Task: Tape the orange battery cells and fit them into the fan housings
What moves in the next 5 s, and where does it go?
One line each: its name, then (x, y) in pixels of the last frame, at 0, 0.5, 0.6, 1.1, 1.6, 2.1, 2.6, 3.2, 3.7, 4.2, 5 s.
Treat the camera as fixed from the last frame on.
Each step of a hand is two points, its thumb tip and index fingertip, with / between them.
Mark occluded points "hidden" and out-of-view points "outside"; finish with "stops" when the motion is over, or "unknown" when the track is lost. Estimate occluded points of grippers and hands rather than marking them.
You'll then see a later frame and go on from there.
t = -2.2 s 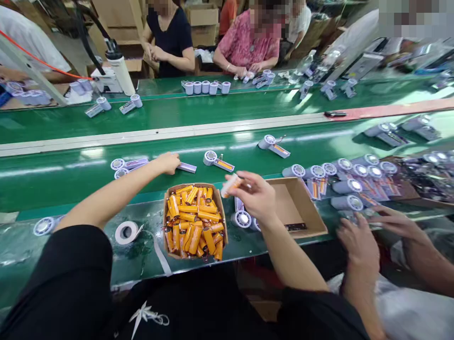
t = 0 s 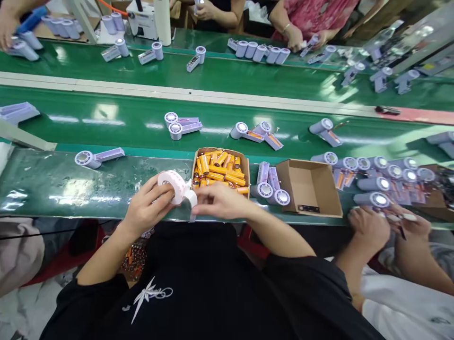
white tape roll: (171, 186) (173, 186) (181, 195) (159, 183) (181, 180) (201, 185) (164, 182) (167, 182) (167, 182) (167, 182) (143, 180)
lavender fan housing: (182, 129) (182, 129) (182, 129) (182, 129) (182, 129) (182, 129) (182, 129) (223, 135) (226, 136) (231, 129) (254, 138)
orange battery cell: hidden hidden hidden hidden (229, 150) (220, 182) (294, 152) (250, 125) (230, 139) (238, 139) (264, 140)
left hand: (173, 200)/(177, 196) (167, 196)/(179, 194) (172, 201)/(186, 200) (156, 193)/(166, 188) (172, 186)/(185, 183) (185, 189)/(198, 188) (167, 186)/(165, 182) (216, 141)/(215, 142) (221, 131)/(222, 133) (213, 137)/(213, 134) (150, 193)/(152, 188)
right hand: (191, 207)/(196, 208) (208, 211)/(203, 216) (206, 194)/(200, 205) (210, 233)/(209, 233) (223, 152)/(218, 142) (206, 186)/(203, 177) (300, 147)/(307, 134) (243, 132)/(246, 117) (227, 144)/(223, 137) (236, 140)/(231, 133) (191, 249)/(199, 255)

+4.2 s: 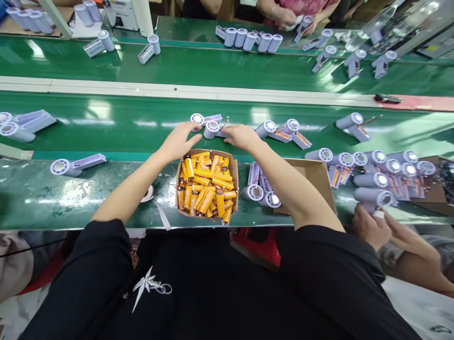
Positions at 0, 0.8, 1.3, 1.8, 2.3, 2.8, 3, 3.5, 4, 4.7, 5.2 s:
white tape roll: (147, 194) (121, 191) (149, 208) (161, 218) (160, 208) (144, 198) (153, 199) (171, 201) (173, 205) (140, 190) (146, 189)
lavender fan housing: (216, 129) (271, 128) stops
lavender fan housing: (204, 119) (204, 119) (204, 119) (204, 119) (204, 119) (204, 119) (204, 119) (204, 119) (204, 119) (204, 119) (266, 111)
orange battery cell: (238, 138) (284, 129) stops
orange battery cell: hidden hidden hidden hidden hidden hidden (207, 169) (190, 200) (185, 214) (289, 180) (311, 176)
left hand: (196, 139)/(198, 136) (131, 203)/(133, 197) (160, 219)/(162, 218) (165, 222)/(174, 221) (167, 216)/(170, 210) (145, 202)/(156, 196) (153, 201)/(165, 197) (166, 203)/(182, 200) (165, 204)/(181, 204) (136, 198)/(141, 192) (251, 130)/(255, 118)
right hand: (223, 140)/(219, 133) (173, 263)/(182, 267) (161, 217)/(162, 208) (171, 217)/(169, 202) (183, 234)/(178, 242) (201, 174)/(201, 172) (210, 161)/(210, 164) (200, 191)/(197, 178) (194, 201)/(189, 194) (289, 177)/(301, 162) (279, 182)/(290, 175)

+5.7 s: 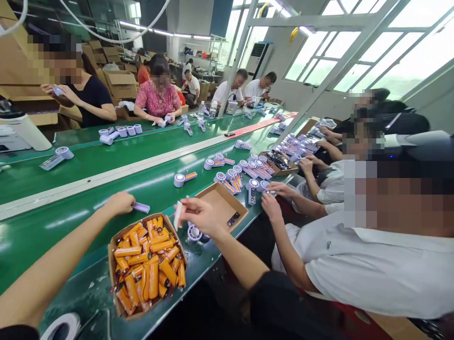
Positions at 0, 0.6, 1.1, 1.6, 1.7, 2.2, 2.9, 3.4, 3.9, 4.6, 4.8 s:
white tape roll: (61, 330) hidden hidden hidden hidden hidden outside outside (72, 336) (88, 328) (84, 328)
lavender fan housing: (137, 206) (134, 207) (142, 204) (144, 198) (144, 198) (144, 191) (171, 182) stops
orange battery cell: (179, 214) (157, 184) (153, 198) hidden hidden hidden (179, 179) stops
orange battery cell: hidden hidden hidden hidden hidden hidden hidden hidden (107, 252) (97, 309) (99, 307)
left hand: (132, 209)/(132, 207) (140, 203)/(140, 200) (150, 197)/(147, 193) (151, 192)/(148, 189) (152, 190)/(148, 189) unknown
right hand: (178, 214)/(179, 202) (148, 189)/(150, 181) (148, 203)/(150, 196) (149, 207)/(150, 200) (149, 207)/(150, 200) (152, 192)/(147, 193) (125, 310)/(121, 295) outside (119, 247)/(116, 232) (121, 295)/(116, 281) (112, 307)/(117, 295)

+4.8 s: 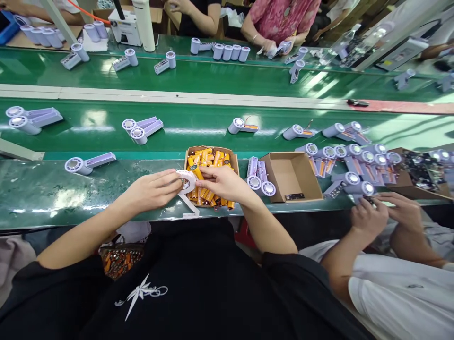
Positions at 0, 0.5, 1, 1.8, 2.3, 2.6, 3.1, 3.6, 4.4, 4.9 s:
white tape roll: (185, 181) (155, 189) (149, 188) (149, 188) (149, 188) (148, 188) (171, 166) (164, 173) (187, 180) (189, 180)
lavender fan housing: (144, 132) (144, 132) (161, 132) (163, 131) (180, 119) (234, 104) (242, 118) stops
orange battery cell: (199, 175) (274, 143) (237, 147) (167, 129) (187, 128) (204, 127) (247, 125) stops
orange battery cell: hidden hidden hidden hidden hidden hidden hidden (206, 159) (207, 169) (202, 172)
left hand: (172, 187)/(183, 189) (162, 200)/(162, 197) (164, 140)/(166, 141) (169, 129)/(170, 135) (164, 142)/(165, 138) (145, 201)/(154, 195) (164, 175)/(177, 169) (163, 182)/(170, 181) (176, 186)/(188, 185) (181, 187)/(193, 184)
right hand: (192, 185)/(194, 182) (265, 150)/(278, 138) (235, 162)/(243, 146) (170, 144)/(168, 138) (184, 136)/(181, 132) (218, 127)/(221, 120) (206, 144)/(206, 146) (196, 166)/(198, 162) (206, 171)/(197, 156) (201, 180)/(192, 165)

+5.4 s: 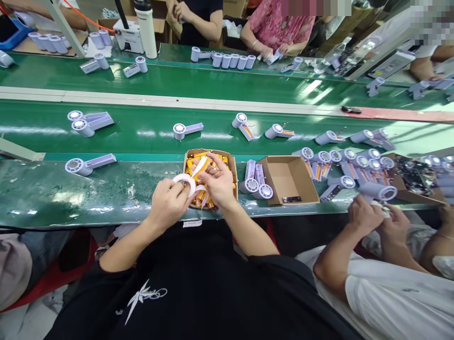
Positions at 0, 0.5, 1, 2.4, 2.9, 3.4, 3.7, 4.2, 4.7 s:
white tape roll: (184, 185) (177, 164) stops
lavender fan housing: (185, 129) (185, 129) (196, 131) (204, 137) (212, 137) (215, 135) (219, 134) (226, 134) (227, 130)
orange battery cell: (203, 166) (240, 151) (230, 132) hidden (216, 141) (219, 140) (221, 140) (226, 140) (222, 136)
left hand: (195, 198)/(191, 195) (178, 151)/(178, 153) (191, 140)/(192, 139) (207, 132)/(208, 135) (210, 132)/(211, 135) (214, 131)/(214, 134) (216, 131)/(216, 133) (220, 133)/(218, 134) (225, 134)/(221, 131)
right hand: (205, 165)/(212, 144) (233, 159)/(244, 141) (223, 138)/(226, 123) (206, 141)/(203, 141) (210, 141)/(208, 140) (220, 141)/(218, 141) (220, 139)/(221, 140) (224, 134)/(223, 139) (217, 139)/(226, 141)

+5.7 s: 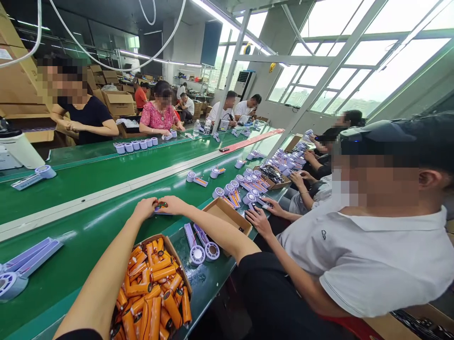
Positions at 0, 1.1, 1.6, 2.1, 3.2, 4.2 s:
white tape roll: (88, 313) (88, 313) (92, 307) (95, 301) outside outside
lavender fan housing: (160, 209) (166, 203) (168, 202) (173, 200) (163, 237) (163, 237)
orange battery cell: (162, 208) hidden hidden hidden (172, 238) (172, 238)
left hand: (159, 207)/(157, 204) (169, 202)/(166, 198) (168, 199)/(167, 195) outside/(96, 315) outside outside
right hand: (158, 211)/(159, 207) (168, 213)/(167, 206) (174, 211)/(173, 204) (176, 208)/(176, 201) outside/(131, 332) (141, 309)/(138, 301)

